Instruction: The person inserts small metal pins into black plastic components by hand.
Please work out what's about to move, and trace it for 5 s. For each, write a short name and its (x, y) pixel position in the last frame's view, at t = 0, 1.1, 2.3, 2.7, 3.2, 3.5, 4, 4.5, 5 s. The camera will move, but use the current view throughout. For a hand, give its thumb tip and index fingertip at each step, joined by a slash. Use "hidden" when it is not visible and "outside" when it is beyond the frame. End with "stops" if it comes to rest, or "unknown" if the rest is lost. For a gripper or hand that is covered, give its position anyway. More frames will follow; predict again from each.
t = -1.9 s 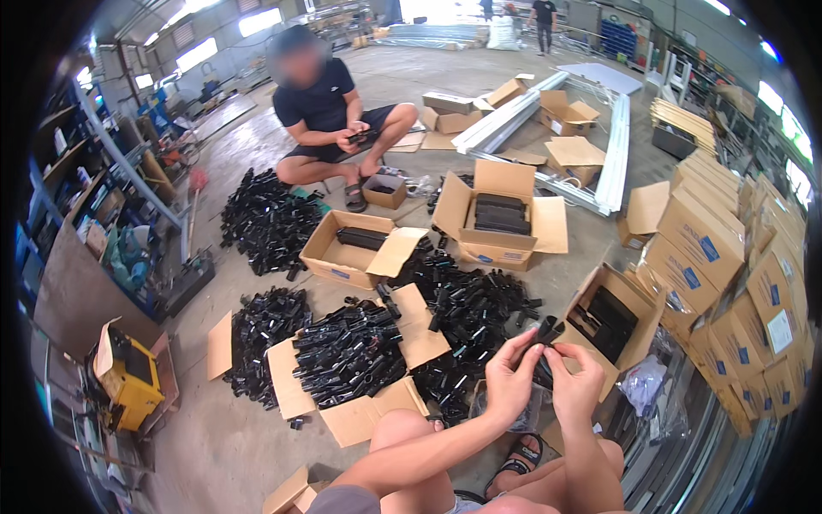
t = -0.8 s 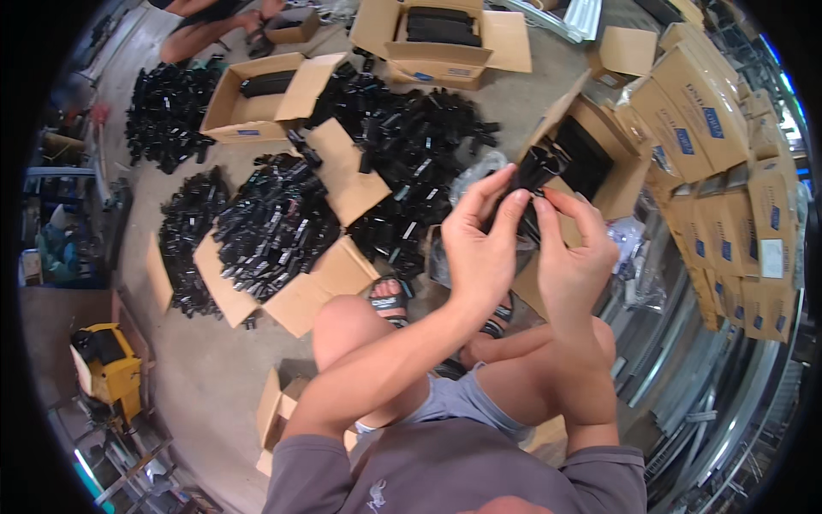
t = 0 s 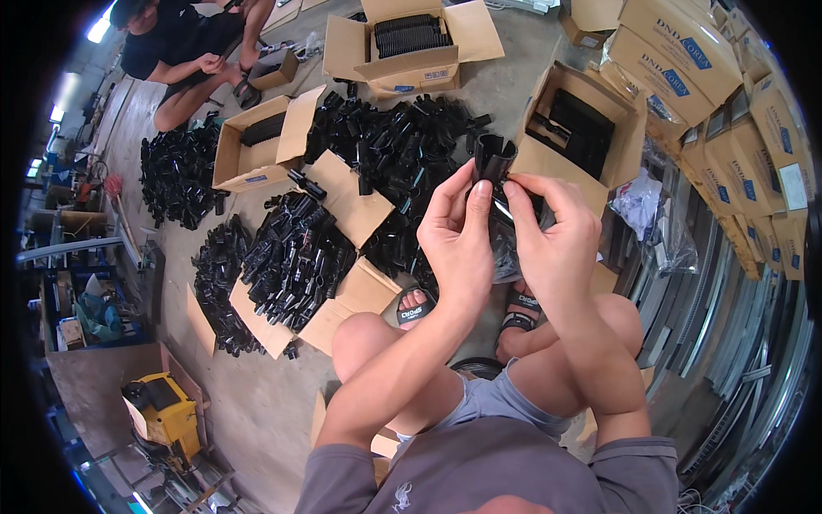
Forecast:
black plastic T-shaped connector: (493, 167) (500, 173) (491, 168) (492, 170) (504, 189) (529, 188) (539, 194) (520, 193) (457, 155)
left hand: (483, 185)/(472, 162) (490, 188)/(478, 163) (482, 188)/(470, 163) (479, 189)/(471, 164) (479, 186)/(486, 173) (515, 216)/(505, 182) (523, 232)/(538, 221) (523, 243)/(527, 217) (474, 198)/(478, 181)
right hand: (511, 190)/(519, 182) (516, 193)/(524, 187) (506, 187)/(516, 187) (505, 195)/(515, 191) (503, 220)/(524, 180) (554, 181)/(552, 174) (582, 186)/(570, 172) (560, 194)/(551, 173) (545, 170)/(537, 178)

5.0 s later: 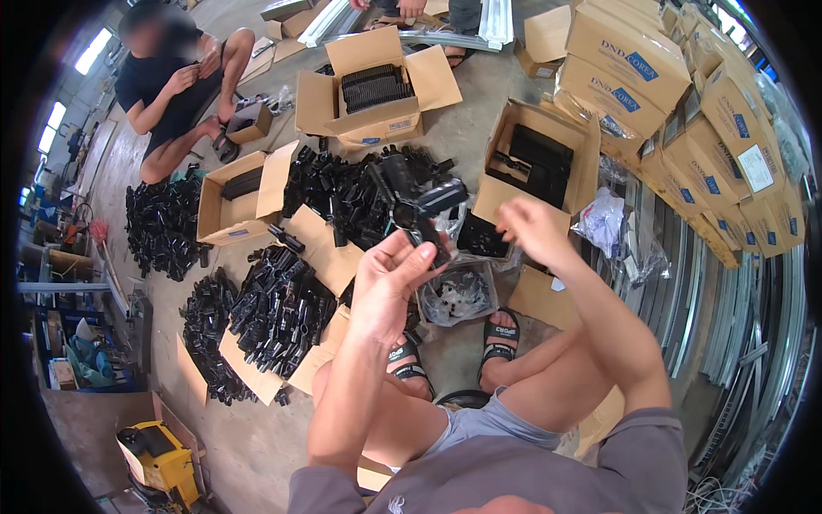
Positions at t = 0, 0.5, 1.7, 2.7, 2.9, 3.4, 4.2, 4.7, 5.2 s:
black plastic T-shaped connector: (414, 208) (422, 218) (401, 235) (409, 207) (365, 202) (366, 206) (366, 192) (364, 185) (374, 174)
left hand: (431, 245)/(435, 229) (424, 261)/(402, 231) (413, 257)/(395, 219) (408, 243)/(380, 209) (367, 222)/(380, 214) (373, 231)/(390, 220) (393, 226)/(395, 200) (398, 218)/(390, 191) (406, 209)/(395, 185)
right hand: (502, 209)/(496, 217) (470, 232)/(473, 228) (410, 239)/(409, 229) (444, 188)/(444, 185) (472, 223)/(477, 228) (459, 297)/(459, 291) (447, 206)/(446, 194) (401, 203)/(404, 194) (399, 192)/(406, 188)

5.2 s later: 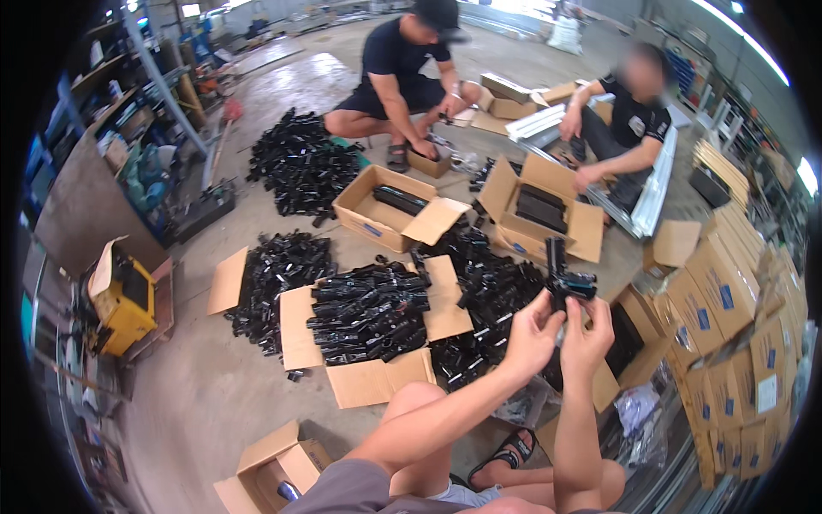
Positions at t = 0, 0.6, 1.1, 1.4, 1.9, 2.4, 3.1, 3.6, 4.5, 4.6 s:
black plastic T-shaped connector: (563, 279) (565, 284) (567, 292) (567, 291) (570, 297) (565, 301) (555, 301) (579, 312) hidden hidden
left hand: (564, 313)/(566, 294) (567, 317)/(570, 294) (567, 325)/(569, 307) (568, 325)/(570, 309) (568, 329)/(569, 303) (567, 335)/(568, 312) (558, 330)/(562, 319) (580, 341)/(583, 332) (459, 276)/(446, 286) (477, 293)/(466, 297)
right hand: (575, 300)/(577, 300) (575, 307)/(578, 305) (575, 316)/(578, 316) (573, 318)/(576, 316) (579, 319)/(580, 318) (579, 330)/(581, 325) (565, 321)/(567, 325) (587, 327)/(588, 334) (573, 358)/(568, 356) (574, 360)/(569, 358)

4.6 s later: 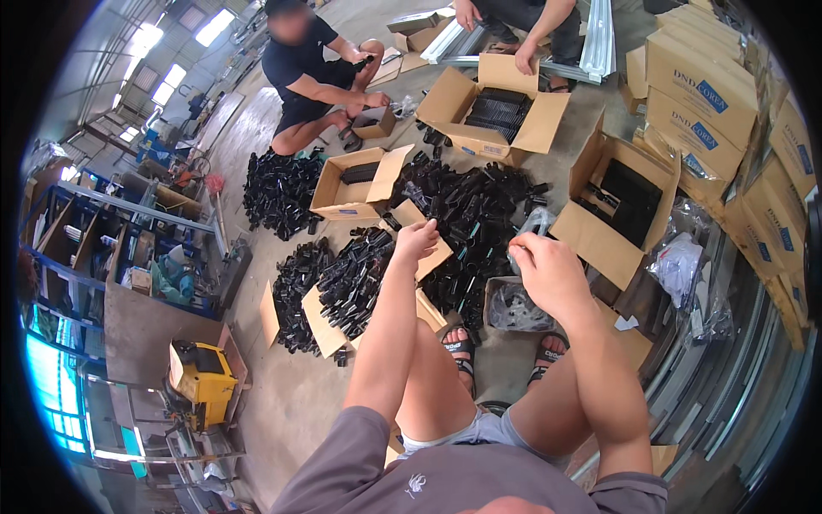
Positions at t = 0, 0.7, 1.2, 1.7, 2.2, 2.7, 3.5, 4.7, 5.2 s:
black plastic T-shaped connector: (389, 220) (389, 220) (398, 212) (407, 205) (362, 220) (367, 223) (374, 235) hidden hidden
left hand: (435, 219)/(435, 227) (543, 246)/(549, 224) (420, 218)/(414, 194) (410, 216)/(412, 208) (373, 228)/(360, 228) (368, 239)/(367, 223) (366, 247)/(373, 236) (445, 325)/(464, 334) (425, 313)/(454, 318)
right hand: (514, 247)/(516, 246) (546, 244)/(544, 240) (513, 274)/(513, 256) (505, 278)/(497, 256) (504, 273)/(497, 251) (496, 283)/(494, 260) (496, 280)/(493, 257) (488, 267)/(489, 246) (459, 285)/(464, 264)

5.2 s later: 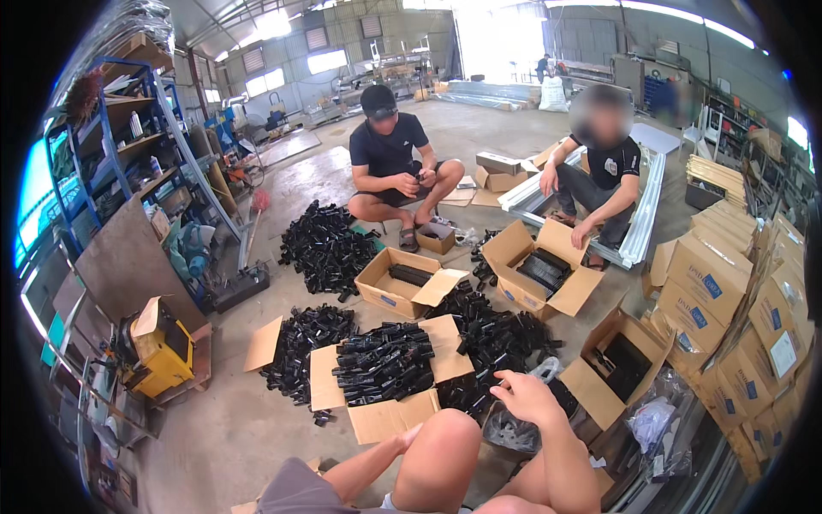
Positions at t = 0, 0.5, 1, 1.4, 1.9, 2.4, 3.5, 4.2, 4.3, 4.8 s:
black plastic T-shaped connector: hidden hidden hidden (559, 339) (559, 339) (549, 351) (404, 430) (464, 404) (459, 402) (458, 412)
left hand: (440, 407)/(458, 421) (392, 378)/(441, 375) (492, 421)/(503, 399) (476, 434)/(485, 416) (477, 418)/(486, 399) (471, 422)/(475, 404) (380, 417)/(404, 443) (455, 413)/(465, 411) (451, 410)/(460, 408) (448, 421)/(455, 415)
right hand: (493, 389)/(498, 376) (485, 383)/(490, 367) (590, 442)/(585, 442) (594, 415)/(592, 416) (588, 350)/(589, 349) (550, 359)/(551, 359) (426, 428)/(424, 420) (476, 402)/(479, 392) (475, 397)/(477, 388) (459, 402)/(468, 396)

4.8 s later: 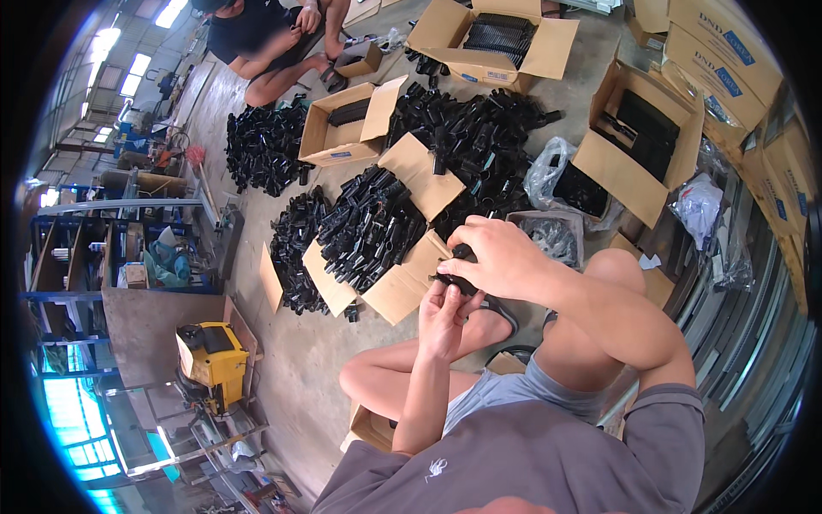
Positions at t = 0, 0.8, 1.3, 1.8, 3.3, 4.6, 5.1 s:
black plastic T-shaped connector: (457, 271) (441, 263) (442, 265) (449, 273) hidden (487, 199) (498, 204)
left hand: (452, 285)/(460, 268) (425, 275)/(440, 254) (452, 282)/(455, 263) (459, 289)/(461, 270) (459, 336)/(461, 335) (488, 216)/(473, 190) (495, 218)/(483, 192)
right hand: (447, 268)/(459, 247) (439, 252)/(447, 229) (443, 253)/(450, 239) (451, 260)/(454, 246) (562, 197)/(563, 193) (510, 218)/(509, 208) (508, 214)/(500, 207)

